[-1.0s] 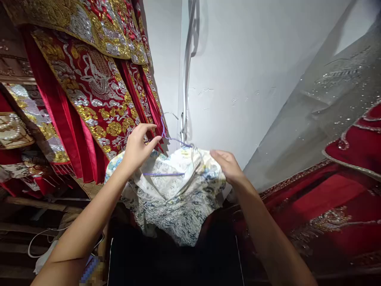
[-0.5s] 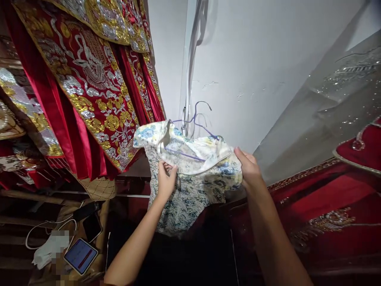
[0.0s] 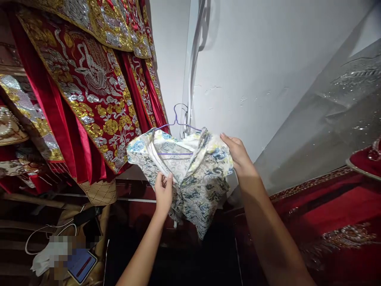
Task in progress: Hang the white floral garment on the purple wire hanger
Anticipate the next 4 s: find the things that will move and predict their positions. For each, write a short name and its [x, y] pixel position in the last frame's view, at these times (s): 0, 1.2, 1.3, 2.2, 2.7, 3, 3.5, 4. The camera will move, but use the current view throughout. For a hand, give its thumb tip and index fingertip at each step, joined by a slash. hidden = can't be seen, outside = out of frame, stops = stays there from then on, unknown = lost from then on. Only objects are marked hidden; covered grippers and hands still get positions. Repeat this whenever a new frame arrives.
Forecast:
white floral garment: [188, 176] [183, 178] [187, 176] [180, 172] [184, 184] [187, 205] [181, 203] [176, 195]
left hand: [172, 176]/[169, 182] [182, 207]/[182, 206] [184, 207]/[183, 210] [163, 141]/[165, 142] [166, 182]/[167, 184] [185, 181]/[186, 181] [166, 203]/[165, 210] [146, 175]/[148, 177]
right hand: [221, 137]/[220, 143] [179, 203]/[180, 218] [183, 188]/[184, 201] [185, 168]/[187, 179] [183, 198]/[188, 211] [190, 189]/[178, 195] [191, 163]/[185, 154] [203, 169]/[196, 167]

